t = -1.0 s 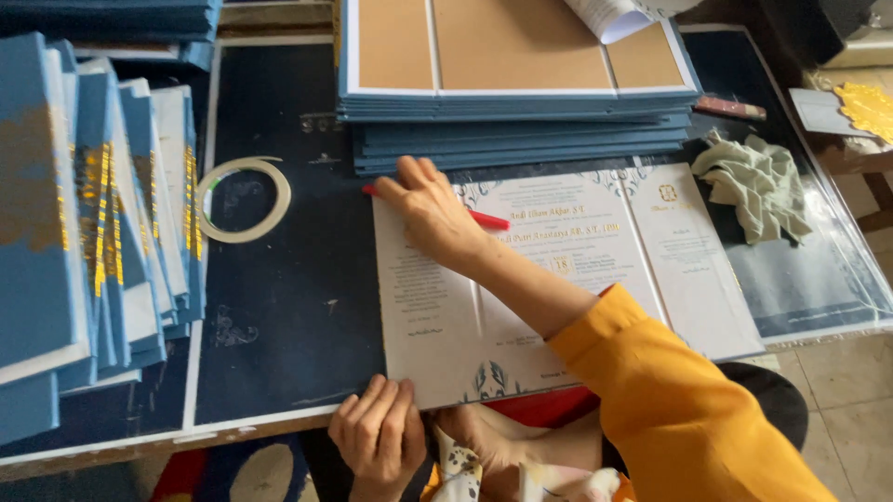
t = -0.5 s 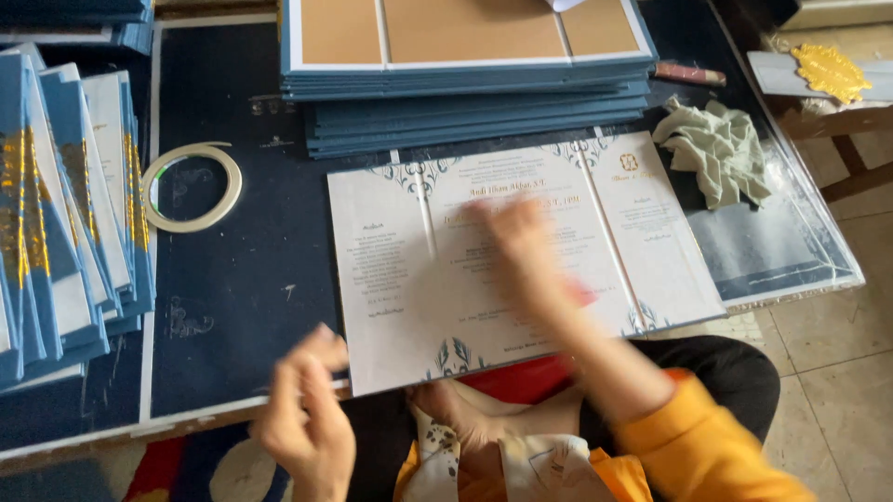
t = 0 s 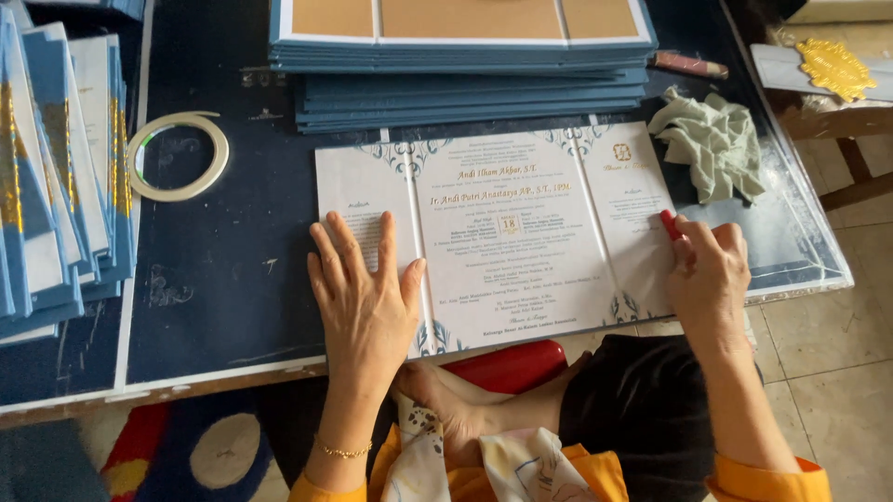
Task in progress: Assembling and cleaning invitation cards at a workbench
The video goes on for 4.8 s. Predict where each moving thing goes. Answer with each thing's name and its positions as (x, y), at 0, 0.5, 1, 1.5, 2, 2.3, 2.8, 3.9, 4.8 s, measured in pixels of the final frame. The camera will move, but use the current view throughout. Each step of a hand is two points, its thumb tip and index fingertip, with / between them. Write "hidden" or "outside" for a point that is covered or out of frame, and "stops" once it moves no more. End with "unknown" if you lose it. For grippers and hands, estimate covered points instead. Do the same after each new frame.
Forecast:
printed tri-fold invitation card with blue cover: (509, 237) (505, 236) (507, 236) (506, 234) (508, 236) (509, 233) (509, 236) (503, 238) (493, 246)
red pen-like tool: (687, 251) (648, 323) (415, 200) (676, 231) (643, 350) (603, 346) (751, 169) (588, 162) (742, 336)
pale green cloth rag: (709, 142) (709, 142) (709, 142) (709, 142) (709, 142) (709, 142) (709, 142) (546, 108) (715, 279)
left hand: (421, 263)/(384, 212) (412, 268)/(385, 214) (425, 265)/(382, 224) (427, 262)/(363, 217) (422, 267)/(361, 214) (421, 262)/(364, 212) (420, 264)/(366, 211) (415, 263)/(360, 215) (541, 302)/(512, 226)
right hand: (685, 243)/(675, 223) (620, 311)/(586, 260) (359, 205)/(345, 173) (659, 200)/(646, 181) (619, 331)/(584, 283) (575, 350)/(552, 276) (724, 143)/(725, 127) (545, 133)/(552, 145) (676, 293)/(702, 299)

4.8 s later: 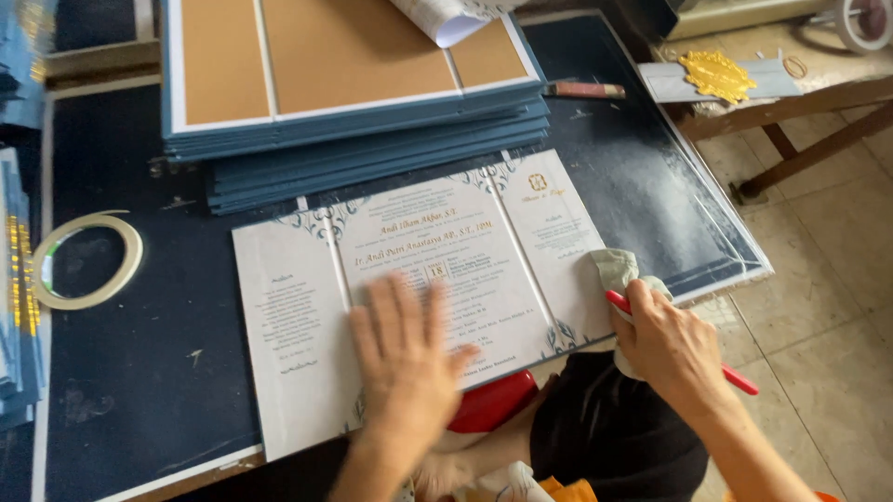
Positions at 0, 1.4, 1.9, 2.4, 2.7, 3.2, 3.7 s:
printed tri-fold invitation card with blue cover: (435, 289) (425, 289) (431, 288) (434, 285) (433, 282) (145, 327) outside
red pen-like tool: (679, 343) (354, 217) (594, 346) (598, 170) (669, 182) stops
pale green cloth rag: (631, 300) (638, 163) stops
left hand: (477, 345)/(434, 277) (496, 380)/(485, 371) (500, 377)/(488, 356) (494, 373)/(489, 354) (466, 384)/(464, 341) unknown
right hand: (614, 310)/(639, 312) (310, 228)/(292, 216) (560, 326)/(527, 305) (571, 154)/(566, 152) (641, 153)/(645, 140) (635, 154)/(639, 142) (639, 156)/(640, 146)

